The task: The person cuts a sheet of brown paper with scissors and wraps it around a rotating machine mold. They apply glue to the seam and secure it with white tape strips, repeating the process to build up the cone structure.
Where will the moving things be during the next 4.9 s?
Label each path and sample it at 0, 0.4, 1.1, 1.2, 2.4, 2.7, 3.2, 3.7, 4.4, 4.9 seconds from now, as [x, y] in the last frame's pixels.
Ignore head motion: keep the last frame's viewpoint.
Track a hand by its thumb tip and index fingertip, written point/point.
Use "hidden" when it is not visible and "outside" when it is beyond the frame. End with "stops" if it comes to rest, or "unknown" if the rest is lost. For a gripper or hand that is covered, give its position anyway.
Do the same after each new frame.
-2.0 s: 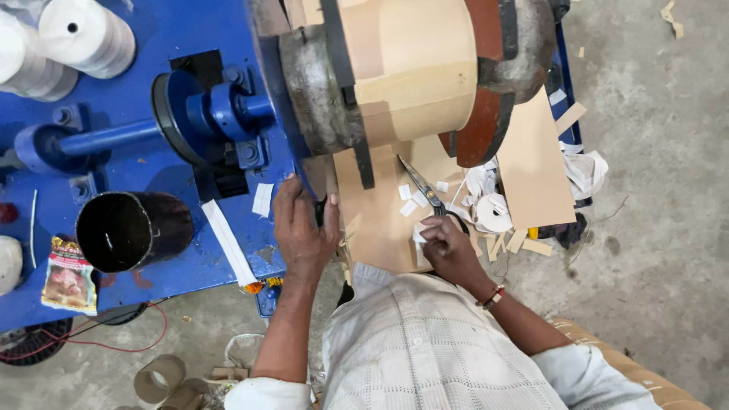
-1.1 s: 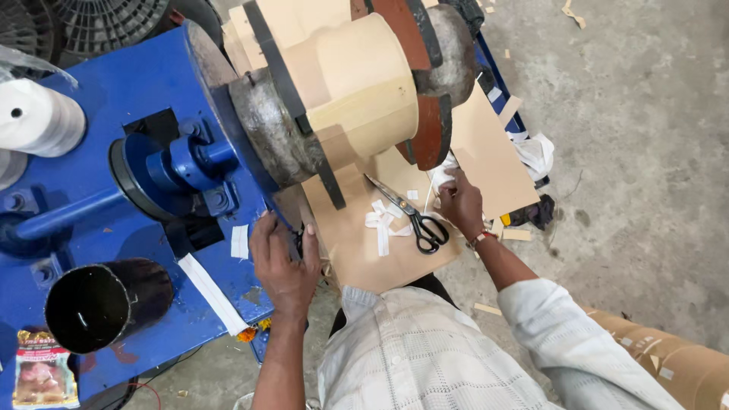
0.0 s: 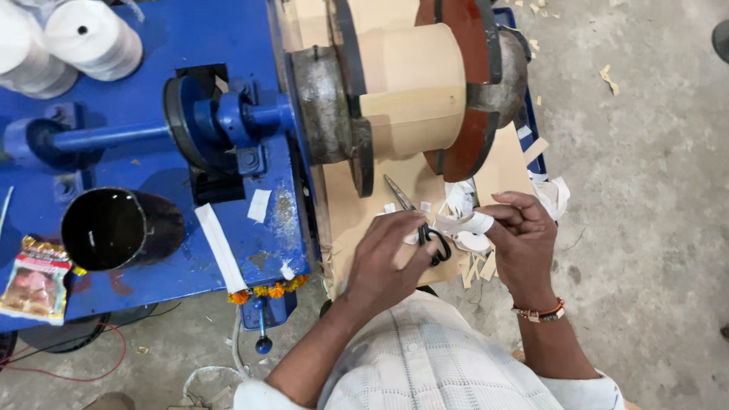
white tape strip: [465, 224] [422, 247] [437, 236] [448, 225] [480, 157] [457, 101] [449, 88] [451, 82] [439, 82] [430, 72]
left hand: [426, 249]/[414, 225] [423, 243]/[424, 233] [411, 236]/[413, 242] [402, 228]/[405, 231] [363, 196]/[364, 201] [329, 128]/[339, 130] [310, 121]/[318, 100] [312, 120]/[319, 100] [314, 123]/[310, 102] [378, 152]/[328, 103]
right hand: [484, 220]/[499, 198] [441, 222]/[450, 201] [464, 218]/[473, 190] [490, 213]/[507, 190] [522, 125]/[553, 94] [504, 84]/[544, 63] [491, 81]/[531, 67] [494, 79]/[531, 73] [487, 80]/[545, 62] [380, 159]/[386, 108]

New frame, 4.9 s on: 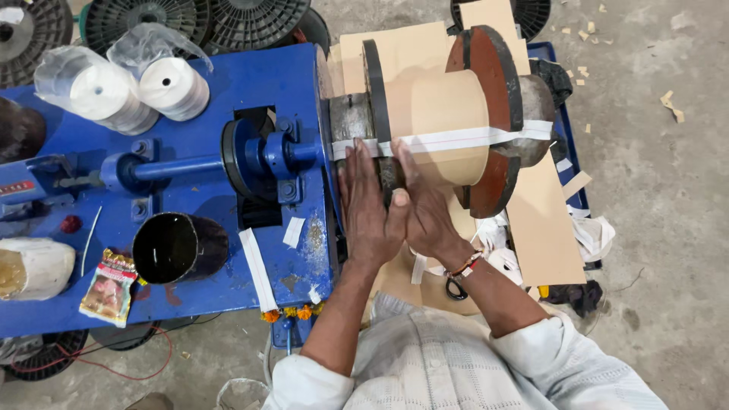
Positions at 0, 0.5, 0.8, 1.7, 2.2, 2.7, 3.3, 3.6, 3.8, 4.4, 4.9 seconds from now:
paper-wrapped flanged winding mold: [435, 128] [435, 128] [443, 126] [458, 124] [452, 129] [452, 131] [438, 128] stops
white tape strip: [442, 140] [411, 155] [258, 216] [258, 216] [258, 216] [258, 216] hidden hidden hidden hidden hidden
left hand: [405, 192]/[361, 145] [405, 185]/[355, 147] [373, 216]/[348, 197] [379, 218]/[357, 195] [366, 218]/[351, 201] [361, 214]/[347, 202] [356, 220]/[344, 213] stops
right hand: [407, 197]/[414, 150] [465, 168]/[506, 130] [299, 273]/[297, 226] [182, 295]/[179, 256] [183, 292]/[181, 252] [196, 277]/[190, 263] [459, 170]/[487, 139] [455, 169]/[483, 139] [409, 187]/[406, 141] [408, 186]/[398, 153] [527, 154]/[541, 119]

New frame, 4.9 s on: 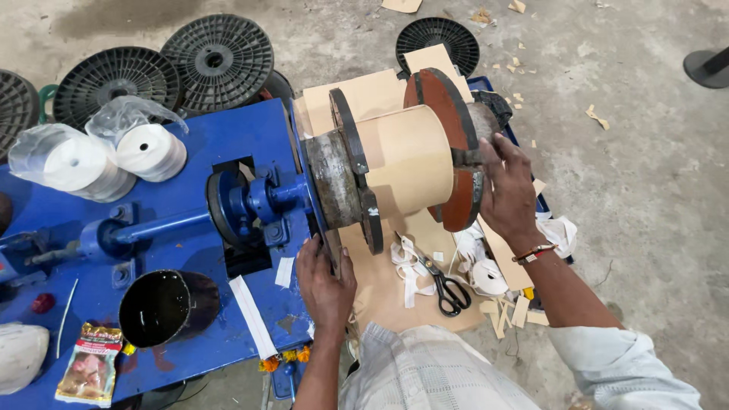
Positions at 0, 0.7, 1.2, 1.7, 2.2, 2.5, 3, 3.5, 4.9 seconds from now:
white tape strip: [408, 268] [408, 268] [408, 268] [408, 268] [408, 268] [408, 268] [403, 269] [441, 298] [431, 305]
left hand: [342, 252]/[328, 248] [345, 253]/[331, 245] [347, 252]/[331, 242] [348, 259]/[333, 241] [350, 260]/[335, 243] [347, 257]/[333, 246] [344, 256]/[334, 249] [344, 257]/[334, 249] [424, 313]/[425, 304]
right hand: [483, 170]/[487, 139] [479, 181]/[483, 150] [462, 181]/[460, 160] [354, 213]/[352, 175] [356, 212]/[356, 185] [376, 241]/[369, 228] [395, 267]/[406, 251] [433, 304]/[441, 274] [451, 301]/[447, 278]

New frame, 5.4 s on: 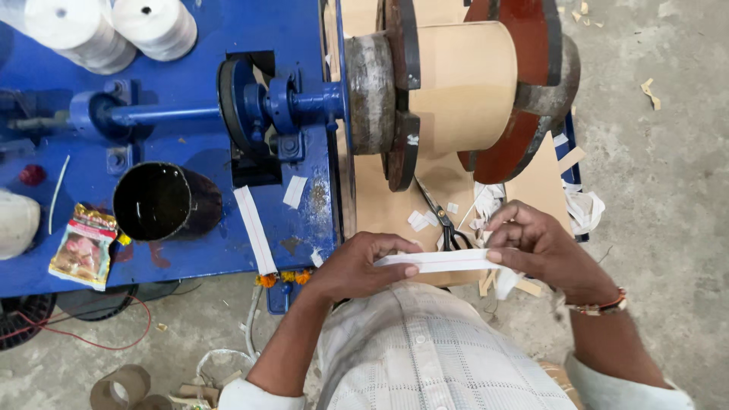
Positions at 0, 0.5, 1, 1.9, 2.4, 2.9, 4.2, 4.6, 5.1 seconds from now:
white tape strip: [439, 261] [469, 142] [460, 99] [458, 98] [453, 100] [465, 95] [459, 35] stops
curled white tape piece: [505, 282] [411, 255] stops
left hand: [415, 268]/[418, 260] [390, 153]/[388, 153] [349, 116]/[362, 100] [354, 118]/[355, 97] [361, 122]/[344, 94] [418, 148]/[374, 95] [376, 180]/[358, 157] [376, 179]/[363, 152] [368, 180]/[350, 159]
right hand: [492, 255]/[489, 236] [567, 135]/[579, 117] [554, 85]/[580, 74] [542, 81]/[587, 78] [547, 85]/[592, 75] [418, 151]/[436, 100] [203, 242]/[178, 194] [174, 250]/[169, 199] [176, 253]/[151, 200]

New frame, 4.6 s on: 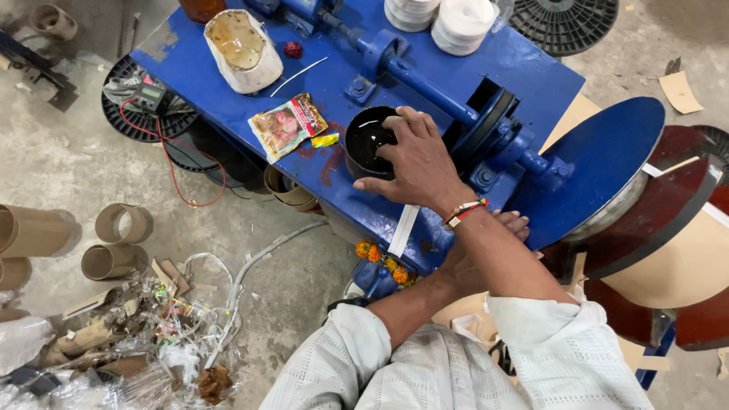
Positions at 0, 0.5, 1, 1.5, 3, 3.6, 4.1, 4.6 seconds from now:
paper-wrapped flanged winding mold: [678, 253] [689, 251] [682, 252] [672, 253] [669, 247] [667, 251] [655, 248] [679, 255]
left hand: [528, 260]/[534, 232] [512, 253]/[513, 226] [522, 251]/[519, 222] [510, 246]/[511, 227] [499, 244]/[497, 225] [501, 246]/[498, 227] [501, 245]/[499, 225] [509, 247]/[508, 226]
right hand: [352, 189]/[377, 151] [348, 191]/[366, 141] [355, 191]/[369, 163] [395, 224]/[409, 188] [618, 264]/[670, 246] [715, 336]/outside [692, 328]/outside [727, 316]/outside

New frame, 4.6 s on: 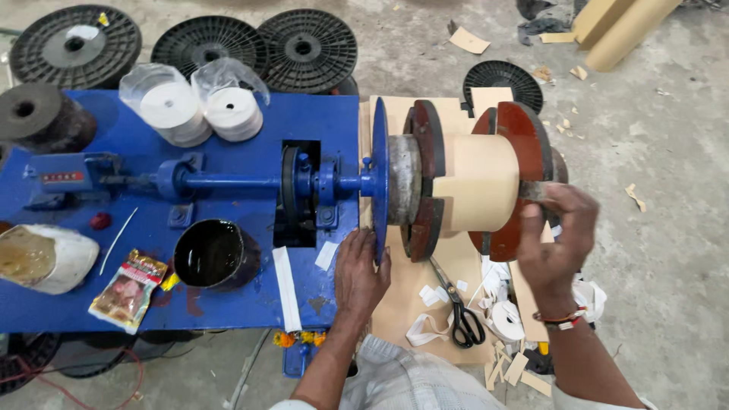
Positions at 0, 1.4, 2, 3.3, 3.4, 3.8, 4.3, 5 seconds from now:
white tape strip: hidden [501, 259] [525, 265] [488, 281] [496, 253] [477, 190] [467, 189] [466, 194]
left hand: [383, 250]/[372, 235] [373, 267]/[357, 256] [398, 337]/[386, 324] [442, 298]/[435, 304] [431, 273]/[425, 279] [393, 198]/[403, 191] [384, 198]/[387, 183] [383, 201]/[387, 186]
right hand: [519, 208]/[530, 188] [490, 270]/[505, 253] [534, 265]/[549, 253] [553, 272]/[559, 255] [568, 243]/[582, 226] [545, 186]/[569, 180] [528, 186]/[558, 180] [527, 190]/[561, 185]

